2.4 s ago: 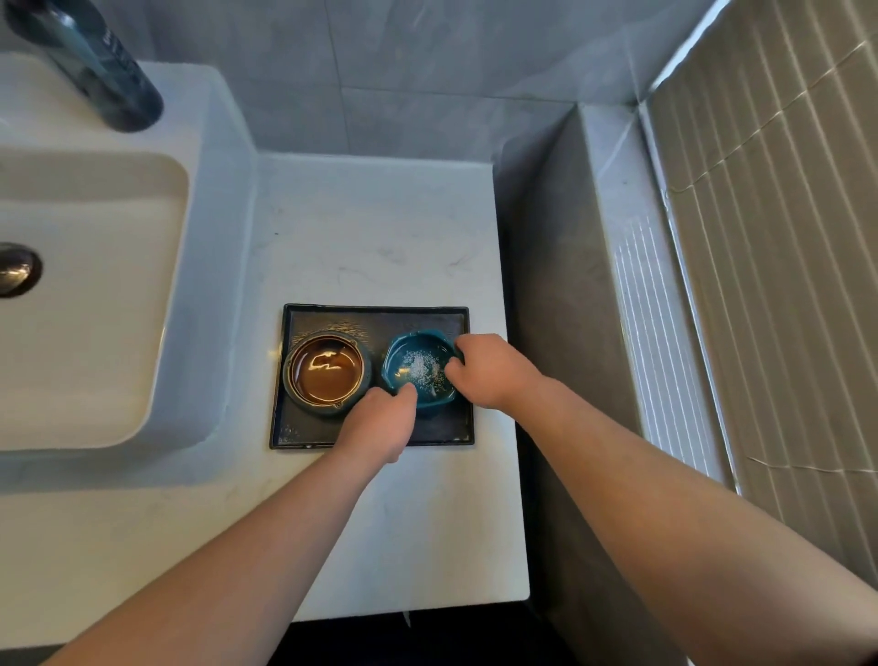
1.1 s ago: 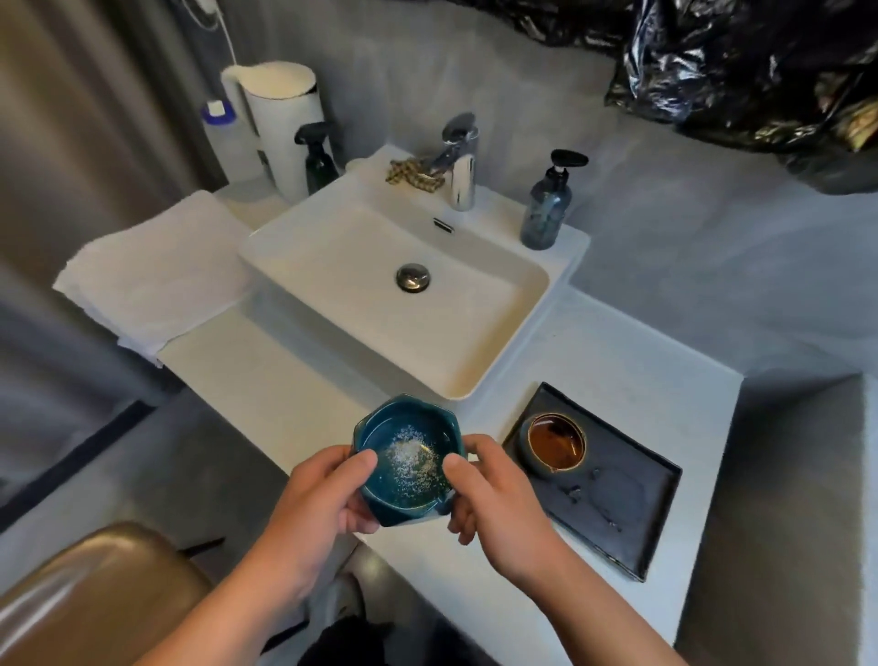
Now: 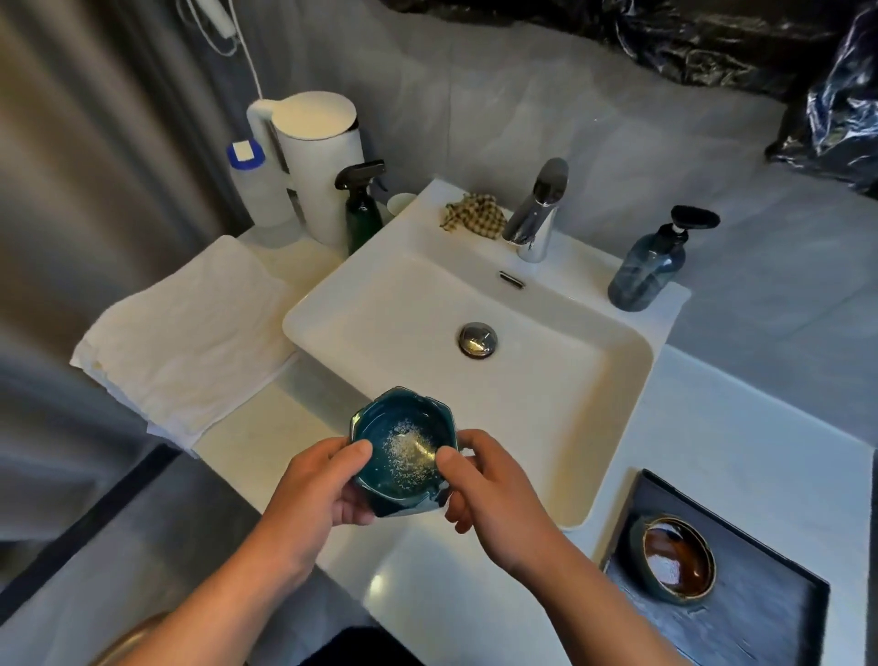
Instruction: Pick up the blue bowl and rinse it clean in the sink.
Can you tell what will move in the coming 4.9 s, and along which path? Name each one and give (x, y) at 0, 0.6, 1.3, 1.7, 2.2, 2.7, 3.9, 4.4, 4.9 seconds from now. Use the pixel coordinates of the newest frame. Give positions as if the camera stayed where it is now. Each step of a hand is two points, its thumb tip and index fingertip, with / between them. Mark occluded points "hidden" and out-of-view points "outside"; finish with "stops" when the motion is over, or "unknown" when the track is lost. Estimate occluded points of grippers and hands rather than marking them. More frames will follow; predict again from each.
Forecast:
blue hexagonal bowl: (403, 452) (431, 356) (471, 291) (483, 287) (491, 292) (492, 292) (483, 283) (489, 280) (498, 290)
left hand: (366, 447)/(385, 456) (411, 342)/(413, 359) (455, 280)/(454, 289) (467, 276)/(469, 284) (470, 282)/(477, 290) (471, 291)/(484, 299) (468, 302)/(486, 262) (471, 292)/(489, 252) (483, 294)/(500, 252)
right hand: (441, 448)/(435, 449) (453, 360)/(451, 365) (546, 181)/(547, 224) (558, 194)/(542, 206) (568, 219)/(549, 227) (518, 280)/(506, 286) (509, 267)/(503, 274) (525, 269)/(505, 278) (524, 290)/(502, 294)

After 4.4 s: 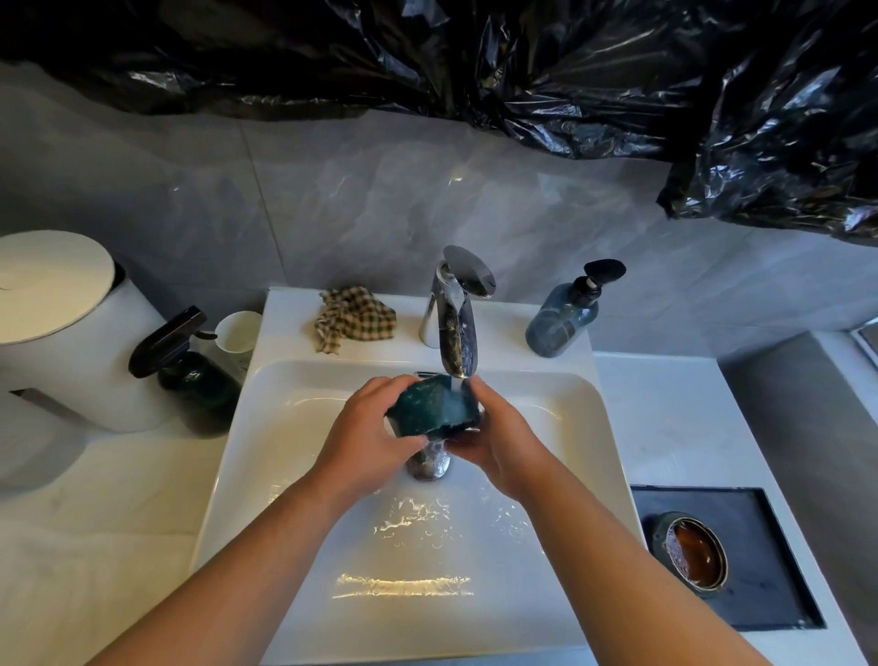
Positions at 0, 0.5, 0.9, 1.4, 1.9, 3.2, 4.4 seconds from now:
blue hexagonal bowl: (434, 408) (451, 415) (440, 405) (449, 421) (434, 412) (445, 412) (433, 422)
left hand: (423, 435)/(417, 376) (447, 438)/(433, 374) (460, 430)/(428, 383) (463, 443)/(426, 368) (450, 416)/(411, 362) (469, 428)/(432, 374) (417, 389)/(423, 387)
right hand: (468, 378)/(443, 391) (473, 398)/(448, 411) (470, 375)/(432, 395) (470, 410)/(451, 406) (456, 395)/(435, 407) (457, 395)/(435, 397) (472, 395)/(442, 423)

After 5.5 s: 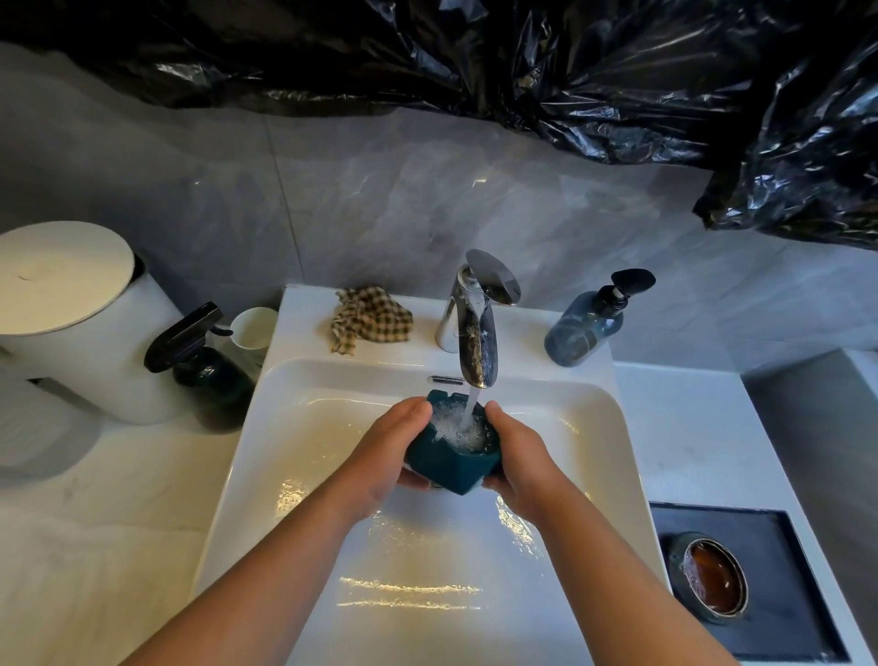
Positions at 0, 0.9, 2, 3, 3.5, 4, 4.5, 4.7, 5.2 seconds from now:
blue hexagonal bowl: (453, 441) (457, 441) (471, 435) (455, 429) (453, 437) (439, 454) (449, 455) (452, 456) (452, 476)
left hand: (428, 401)/(448, 403) (420, 385)/(457, 436) (452, 460)/(464, 413) (422, 441)/(434, 430) (422, 439)/(434, 437) (419, 475)/(422, 433) (432, 472)/(442, 423) (431, 428)/(444, 417) (463, 490)/(420, 429)
right hand: (487, 405)/(453, 426) (492, 393)/(453, 422) (506, 392)/(466, 410) (524, 373)/(524, 333) (508, 360)/(501, 291) (490, 422)/(461, 446) (478, 415)/(450, 433) (476, 433)/(471, 434) (489, 454)/(457, 438)

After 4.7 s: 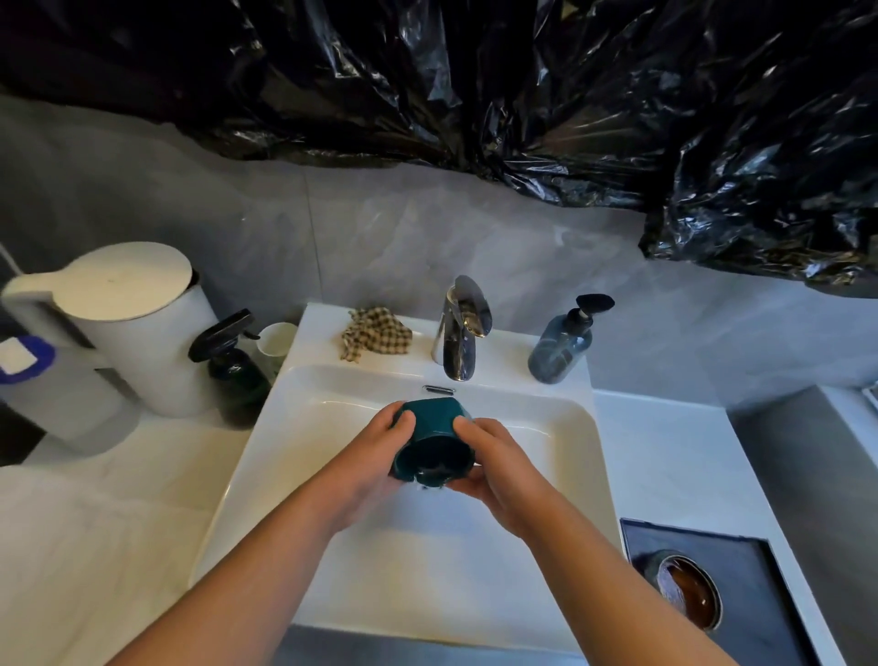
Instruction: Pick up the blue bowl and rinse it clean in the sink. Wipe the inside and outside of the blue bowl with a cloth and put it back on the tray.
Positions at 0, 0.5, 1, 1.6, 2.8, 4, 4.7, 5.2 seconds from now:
blue hexagonal bowl: (432, 441) (426, 446) (453, 433) (459, 436) (444, 453) (427, 461) (293, 440) (290, 417)
left hand: (414, 413)/(427, 407) (431, 448)/(405, 411) (477, 495)/(437, 383) (489, 517)/(434, 366) (457, 452)/(428, 407) (383, 430)/(417, 440) (261, 438)/(277, 440) (263, 411)/(275, 412)
right hand: (452, 420)/(452, 427) (456, 425)/(435, 421) (487, 441)/(463, 393) (494, 453)/(461, 376) (472, 425)/(451, 394) (470, 426)/(434, 423) (396, 421)/(401, 400) (372, 349)/(378, 345)

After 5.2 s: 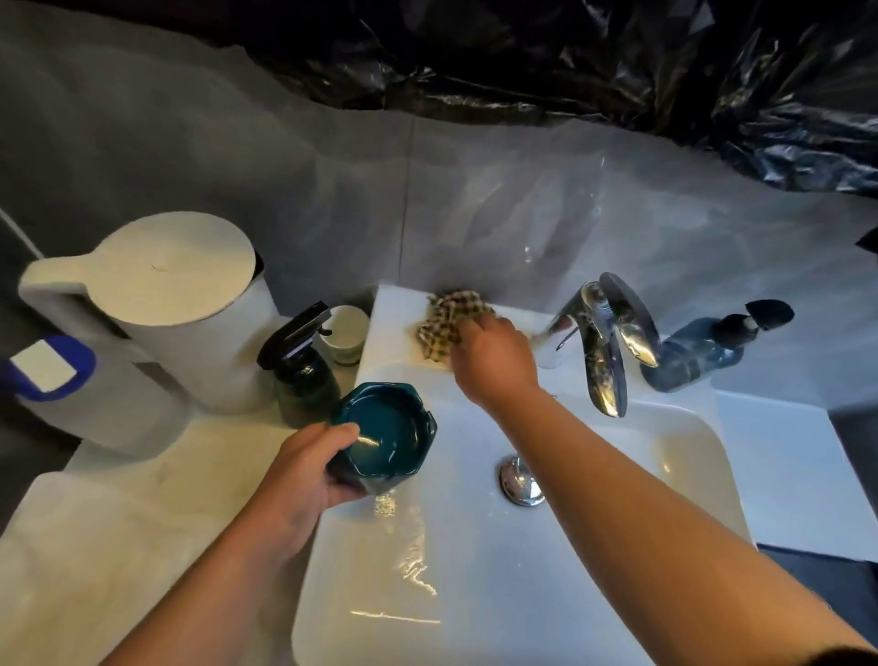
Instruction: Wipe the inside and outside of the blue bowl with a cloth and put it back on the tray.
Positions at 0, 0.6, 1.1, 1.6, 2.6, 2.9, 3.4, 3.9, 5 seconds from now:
blue hexagonal bowl: (381, 437) (393, 477) (562, 601) (636, 626) (646, 599) (644, 595) (637, 579) (668, 615) (661, 641)
checkered cloth: (451, 323) (493, 430) (687, 618) (690, 613) (827, 647) outside outside (717, 632) (740, 657)
left hand: (351, 430)/(363, 429) (357, 467)/(375, 459) (596, 655)/(543, 523) (625, 622)/(642, 558) (624, 589)/(630, 534) (632, 591)/(627, 527) (633, 559)/(642, 508) (667, 602)/(683, 547) (641, 583)/(711, 593)
right hand: (465, 348)/(469, 342) (515, 409)/(501, 409) (673, 555)/(642, 569) (681, 602)/(682, 549) (820, 557)/(782, 549) (840, 516)/(863, 571) outside (724, 566)/(695, 520) (738, 580)/(760, 607)

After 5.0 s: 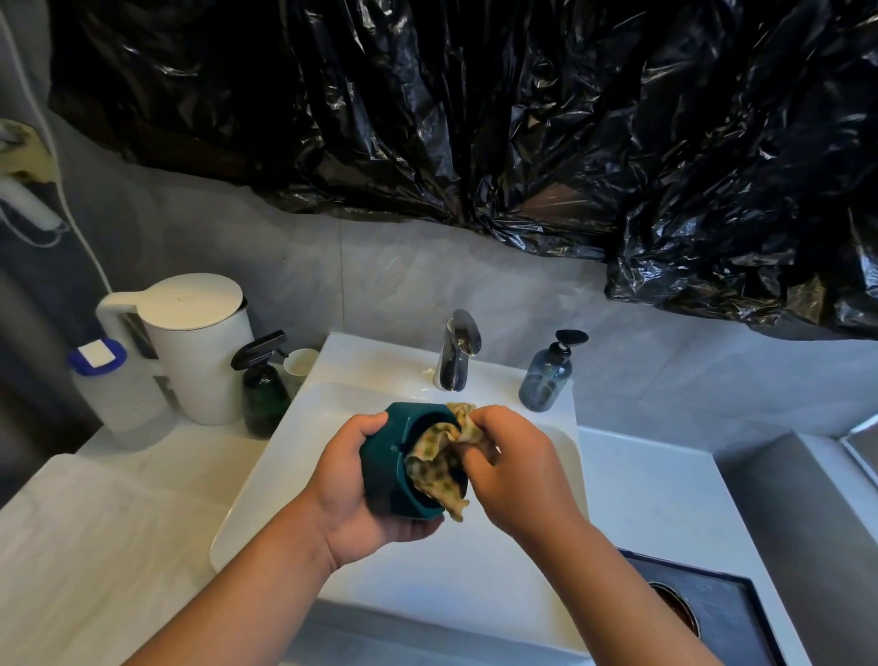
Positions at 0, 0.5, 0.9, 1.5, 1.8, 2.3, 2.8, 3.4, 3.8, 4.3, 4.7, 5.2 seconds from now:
blue hexagonal bowl: (407, 460) (409, 450) (418, 445) (422, 457) (413, 463) (414, 463) (412, 462) (388, 441) (374, 437) (359, 439) (363, 439) (358, 429)
checkered cloth: (442, 460) (456, 437) (438, 501) (447, 501) (446, 461) (431, 526) (444, 456) (392, 489) (399, 415) (359, 457) (365, 469) (374, 499)
left hand: (394, 421)/(443, 440) (403, 425)/(431, 425) (415, 452)/(432, 389) (421, 466)/(437, 405) (406, 457)/(439, 429) (404, 460)/(436, 428) (398, 443)/(435, 439) (367, 412)/(403, 419) (358, 404)/(396, 413) (343, 400)/(384, 413) (346, 404)/(390, 417) (353, 399)/(380, 386)
right hand: (465, 439)/(461, 440) (413, 501)/(411, 490) (437, 476)/(398, 481) (454, 470)/(398, 473) (450, 464)/(409, 435) (438, 482)/(403, 494) (443, 508)/(406, 458) (396, 480)/(380, 480) (374, 460)/(370, 440) (374, 477)/(351, 438) (357, 473)/(350, 447) (349, 460)/(345, 438)

